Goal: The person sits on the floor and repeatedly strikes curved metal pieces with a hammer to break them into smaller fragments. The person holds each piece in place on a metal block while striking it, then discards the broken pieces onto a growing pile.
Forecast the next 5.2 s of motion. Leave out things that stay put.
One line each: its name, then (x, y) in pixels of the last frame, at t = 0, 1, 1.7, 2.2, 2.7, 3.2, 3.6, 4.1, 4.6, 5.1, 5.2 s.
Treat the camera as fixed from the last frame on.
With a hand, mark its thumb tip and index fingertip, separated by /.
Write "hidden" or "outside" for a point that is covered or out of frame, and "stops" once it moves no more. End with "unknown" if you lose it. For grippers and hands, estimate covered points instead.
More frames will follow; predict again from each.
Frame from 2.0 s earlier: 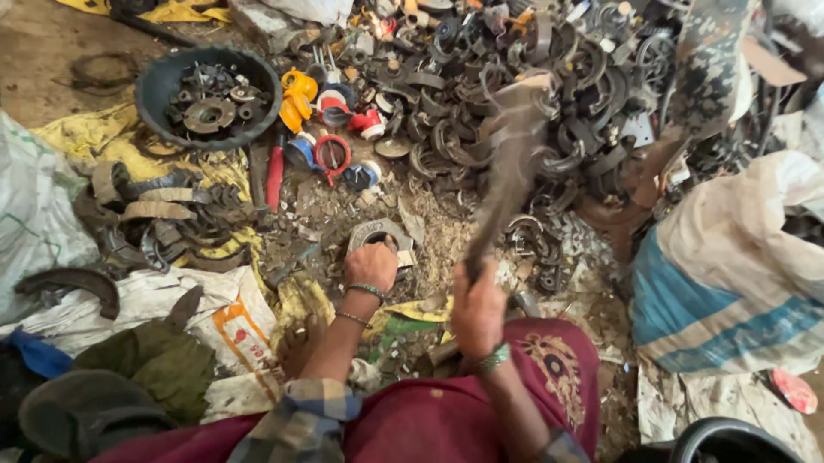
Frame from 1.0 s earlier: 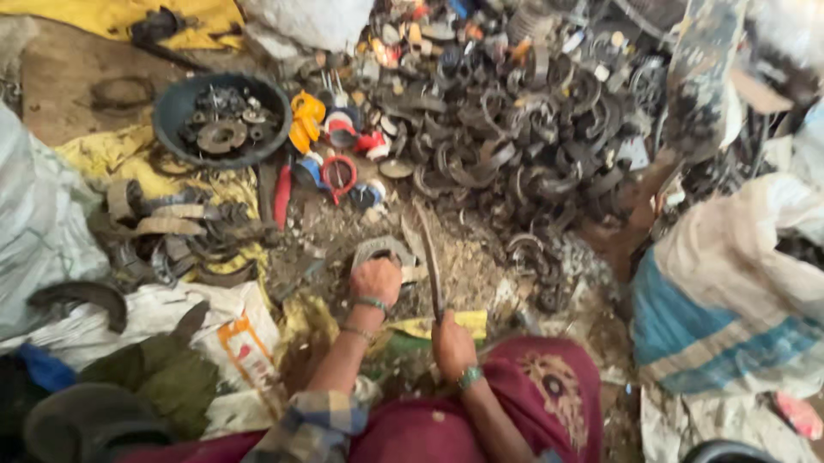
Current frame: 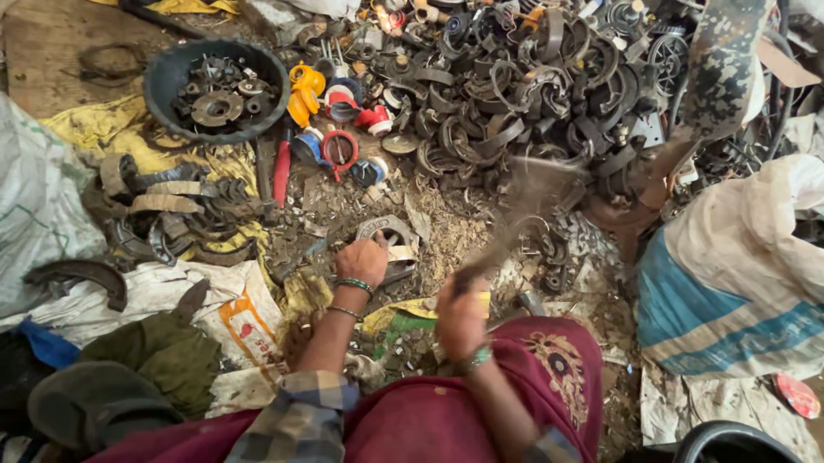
curved cleaver with dark handle: (512, 229) (568, 250) (444, 237) (422, 245) (422, 243) (537, 188) (437, 233) (422, 243) (454, 218) (564, 216) (424, 234)
curved brake shoe with tan lining: (398, 253) (395, 247) (391, 237) (389, 245) (396, 241) stops
left hand: (380, 233)/(370, 259) (376, 227)/(368, 251) (368, 224)/(364, 255) (365, 230)/(358, 245) (388, 259)/(373, 247) (377, 239)/(371, 245) (377, 248)/(374, 250) stops
right hand: (446, 285)/(456, 282) (467, 275)/(473, 272) (431, 292)/(442, 290) (429, 299)/(440, 288) (428, 301)/(436, 289) (467, 264)/(474, 264) (440, 286)/(450, 282) (423, 292)/(435, 287) (443, 277)/(458, 267) (470, 254)/(474, 254) (437, 281)/(447, 281)

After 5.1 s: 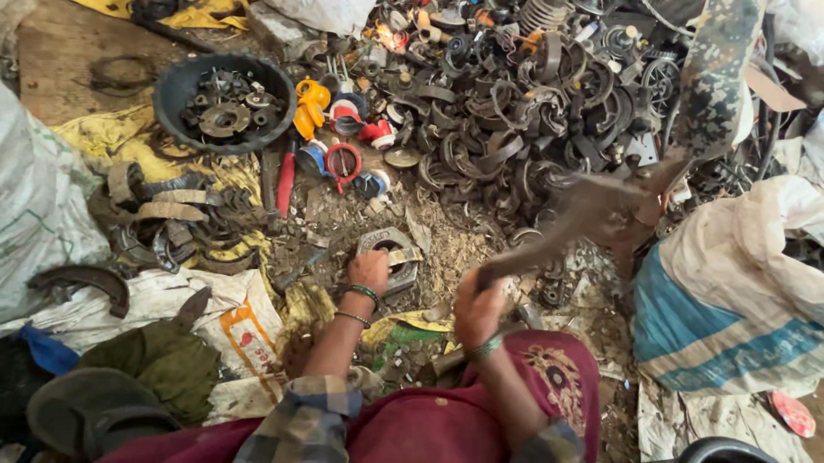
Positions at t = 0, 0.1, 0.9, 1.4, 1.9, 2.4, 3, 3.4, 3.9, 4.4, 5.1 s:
curved cleaver with dark handle: (560, 238) (423, 254) (444, 213) (432, 244) (423, 262) (467, 227) (492, 231) (533, 195) (471, 208) (431, 241) (495, 212)
right hand: (469, 274)/(472, 274) (436, 301)/(445, 300) (445, 288)/(456, 289) (436, 298)/(449, 295) (435, 304)/(445, 304) (445, 294)/(455, 291) (450, 286)/(462, 282) (476, 279)/(486, 277) (457, 287)/(468, 286) (442, 297)/(453, 292) (465, 284)/(476, 284)

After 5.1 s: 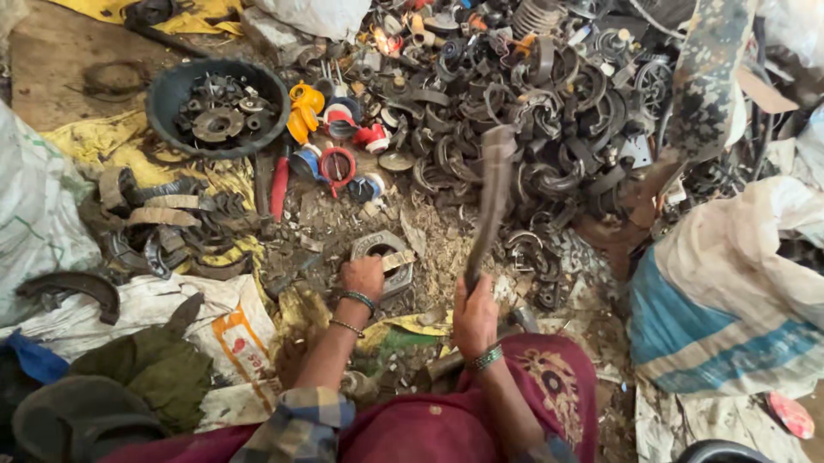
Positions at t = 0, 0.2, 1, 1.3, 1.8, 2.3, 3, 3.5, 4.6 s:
curved cleaver with dark handle: (491, 212) (453, 231) (450, 254) (481, 244) (437, 261) (418, 253) (467, 243) (464, 239) (424, 263)
left hand: (374, 265)/(374, 268) (378, 272)/(375, 271) (368, 257)/(366, 260) (373, 264)/(371, 268) (374, 284)/(361, 270) (355, 271)/(356, 272) (363, 266)/(362, 269) (362, 270)/(361, 271) (363, 266)/(355, 278)
right hand: (462, 284)/(473, 283) (441, 293)/(452, 291) (444, 300)/(456, 292) (444, 291)/(455, 289) (435, 315)/(446, 314) (427, 316)/(437, 304) (437, 303)/(449, 298) (442, 305)/(453, 298) (432, 308)/(442, 303)

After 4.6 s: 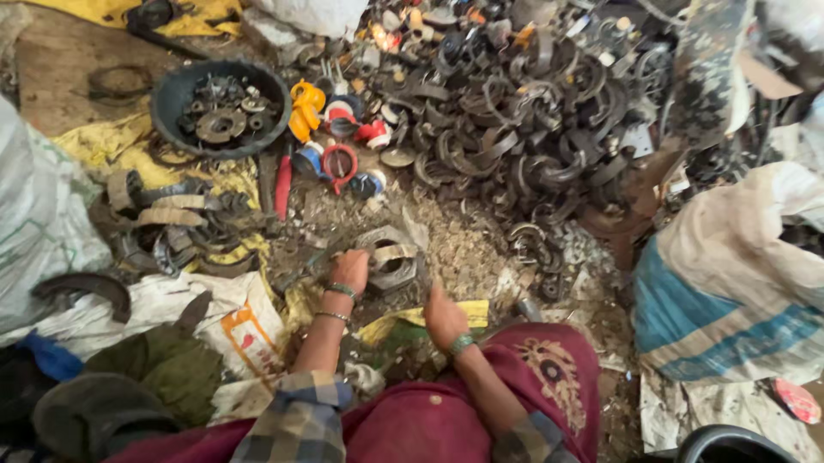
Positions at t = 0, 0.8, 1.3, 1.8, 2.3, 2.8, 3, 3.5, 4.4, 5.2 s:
curved cleaver with dark handle: (422, 255) (429, 248) (464, 221) (411, 253) (410, 257) (435, 247) (438, 235) (418, 250) (485, 234) (419, 242)
curved brake shoe with tan lining: (391, 253) (386, 255) (386, 254) (382, 254) (389, 246) (393, 244) (401, 264) (394, 260) (397, 268) (399, 270)
left hand: (363, 259)/(355, 271) (356, 267)/(356, 266) (354, 263)/(355, 264) (366, 266)/(365, 258) (390, 246)/(372, 246) (379, 224)/(368, 250) (389, 242)/(376, 272) (376, 239)/(368, 267) (384, 247)/(371, 272) (388, 244)/(374, 269)
right hand: (431, 299)/(441, 294) (435, 308)/(446, 303) (447, 293)/(459, 285) (428, 311)/(440, 309) (420, 311)/(431, 306) (431, 298)/(439, 295) (433, 295)/(443, 284) (429, 310)/(442, 300) (438, 296)/(448, 289) (423, 293)/(435, 290)

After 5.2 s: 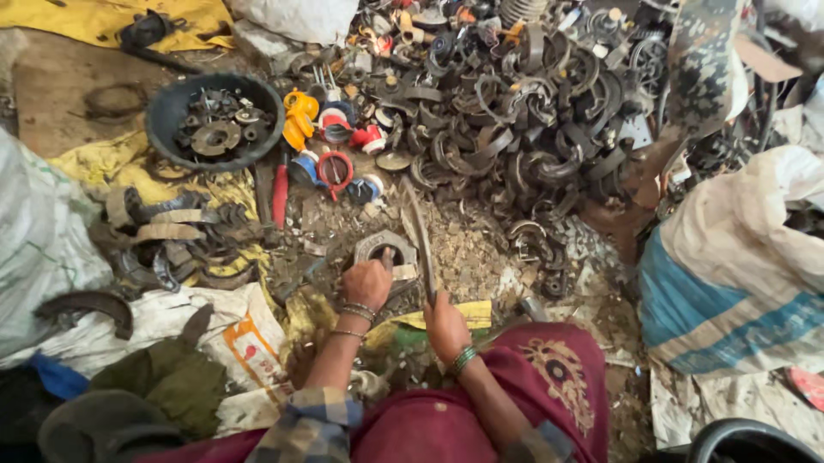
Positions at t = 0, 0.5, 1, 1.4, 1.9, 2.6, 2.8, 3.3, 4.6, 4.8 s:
curved cleaver with dark handle: (421, 244) (437, 259) (418, 245) (401, 240) (415, 231) (420, 254) (469, 249) (475, 283) (487, 278) (487, 278)
curved brake shoe with tan lining: (402, 273) (400, 271) (400, 270) (391, 269) (398, 271) (394, 273) (392, 264) (183, 220) (240, 200) (240, 200)
dark curved brake shoe: (527, 226) (527, 226) (527, 226) (527, 226) (527, 226) (527, 226) (527, 226) (527, 226) (527, 226) (545, 217)
left hand: (390, 247)/(376, 272) (381, 247)/(370, 273) (384, 249)/(371, 277) (382, 252)/(372, 280) (384, 253)/(371, 281) (377, 252)/(364, 277) (377, 246)/(368, 276) (199, 231)/(214, 215) (413, 285)/(407, 255) (413, 283)/(409, 253)
right hand: (425, 295)/(437, 293) (429, 303)/(441, 300) (415, 293)/(430, 290) (424, 295)/(434, 290) (424, 291)/(442, 277) (426, 303)/(438, 300) (447, 291)/(456, 301) (463, 283)/(477, 271) (556, 225)/(575, 221) (552, 226)/(575, 217)

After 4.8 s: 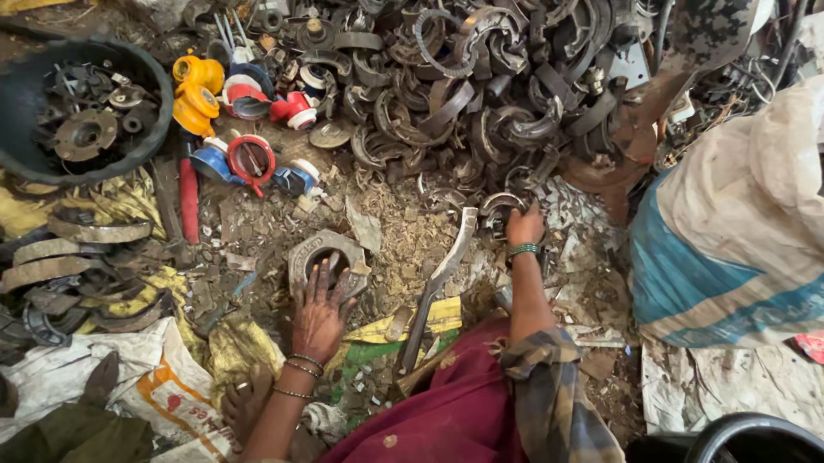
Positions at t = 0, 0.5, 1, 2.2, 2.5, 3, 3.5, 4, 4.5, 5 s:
dark curved brake shoe: (503, 199) (504, 200) (447, 239) (432, 258) (409, 270) (353, 256) (349, 248) (348, 246) (345, 257) (348, 264)
hammer with wooden handle: (502, 298) (502, 298) (502, 298) (502, 298) (502, 298) (502, 298) (502, 298) (501, 311) (488, 298) (476, 288)
left hand: (354, 300)/(346, 265) (360, 302)/(350, 266) (417, 289)/(410, 261) (403, 292)/(416, 279) (389, 292)/(399, 269) (340, 287)/(341, 263) (341, 284)/(338, 264) (347, 284)/(339, 271) (341, 292)/(332, 280) (338, 295)/(336, 270)
right hand: (513, 207)/(538, 194) (503, 207)/(511, 194) (474, 250)/(475, 231) (452, 264)/(447, 243) (429, 268)/(423, 255) (428, 305)/(434, 291) (469, 290)/(469, 290) (436, 335)/(440, 339) (484, 289)/(472, 280) (456, 288)/(449, 292)

